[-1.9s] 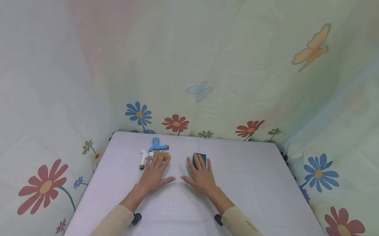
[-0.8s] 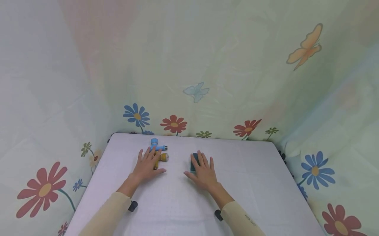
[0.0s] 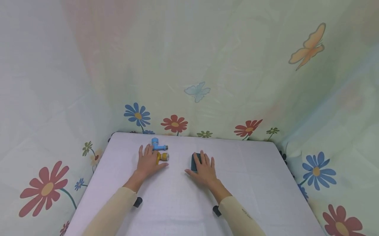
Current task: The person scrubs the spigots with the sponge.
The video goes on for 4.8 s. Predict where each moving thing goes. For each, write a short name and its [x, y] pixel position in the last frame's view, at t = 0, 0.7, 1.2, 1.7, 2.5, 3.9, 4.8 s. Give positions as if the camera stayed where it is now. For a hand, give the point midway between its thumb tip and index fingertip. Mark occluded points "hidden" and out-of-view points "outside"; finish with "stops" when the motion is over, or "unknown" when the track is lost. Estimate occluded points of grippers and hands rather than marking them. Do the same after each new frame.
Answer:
yellow spigot: [161, 157] [163, 157] [166, 157] [168, 157] stops
blue scouring sponge: [197, 161] [197, 161] [197, 161] [197, 161] [196, 161] [181, 156] [176, 153]
left hand: [170, 159] [172, 160] [174, 160] [177, 158] [180, 156] stops
right hand: [198, 162] [200, 162] [200, 162] [200, 162] [200, 162] [186, 156] [183, 152]

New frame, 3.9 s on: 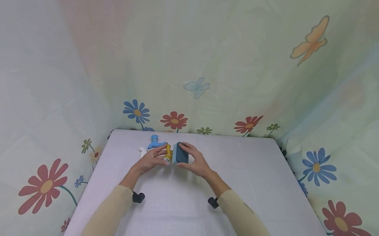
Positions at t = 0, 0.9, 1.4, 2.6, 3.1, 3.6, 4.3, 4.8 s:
blue scouring sponge: [181, 153] [176, 151] [178, 149] [180, 146] [182, 146] [178, 149] [180, 149] [184, 149]
right hand: [186, 153] [182, 149] [184, 149] [184, 145] [187, 144] [184, 148] [184, 150] [188, 148]

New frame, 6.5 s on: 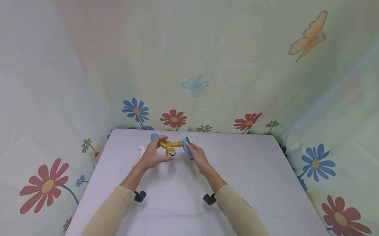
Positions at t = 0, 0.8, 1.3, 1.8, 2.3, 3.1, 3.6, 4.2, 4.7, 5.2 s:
yellow spigot: [171, 146] [169, 151] [171, 149] [171, 153] [171, 152] [171, 149] [169, 150] [172, 156] [170, 148] [170, 147]
blue scouring sponge: [187, 147] [185, 142] [183, 143] [178, 145] [178, 146] [184, 146] [178, 144] [176, 144] [181, 145] [184, 145]
right hand: [196, 143] [192, 139] [190, 140] [186, 142] [185, 144] [190, 144] [184, 141] [182, 142] [188, 143] [190, 142]

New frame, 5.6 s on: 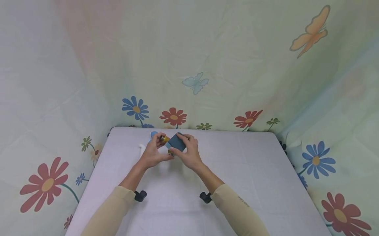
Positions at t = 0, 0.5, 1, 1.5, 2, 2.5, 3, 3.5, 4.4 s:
blue scouring sponge: [176, 143] [177, 143] [184, 142] [186, 143] [186, 141] [178, 144] [179, 144] [180, 142] [176, 144]
left hand: [178, 146] [178, 146] [178, 146] [177, 146] [173, 141] [172, 140] stops
right hand: [182, 141] [183, 142] [190, 141] [192, 141] [192, 139] [184, 143] [184, 143] [186, 141] [181, 145]

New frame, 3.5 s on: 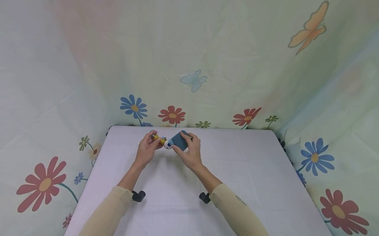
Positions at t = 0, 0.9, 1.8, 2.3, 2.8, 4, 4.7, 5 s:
yellow spigot: [162, 141] [161, 142] [164, 147] [161, 145] [163, 148] [162, 148] [159, 161] [154, 172]
left hand: [167, 135] [169, 138] [168, 139] [168, 138] [170, 140] [169, 139] [167, 150] [166, 159]
right hand: [184, 140] [179, 144] [186, 140] [179, 145] [181, 140] [180, 145] [185, 141] [185, 141]

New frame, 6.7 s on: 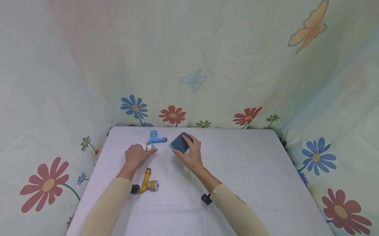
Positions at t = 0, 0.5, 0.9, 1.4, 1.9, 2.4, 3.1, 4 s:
white spigot: [147, 147] [148, 147] [148, 147] [151, 150] [162, 146] [164, 144] [165, 153] [165, 147]
blue scouring sponge: [180, 143] [179, 143] [179, 143] [180, 144] [178, 144] [173, 146] [173, 141] [179, 142]
left hand: [157, 151] [157, 150] [158, 149] [164, 146] [172, 148] [173, 149] [176, 153] [173, 149]

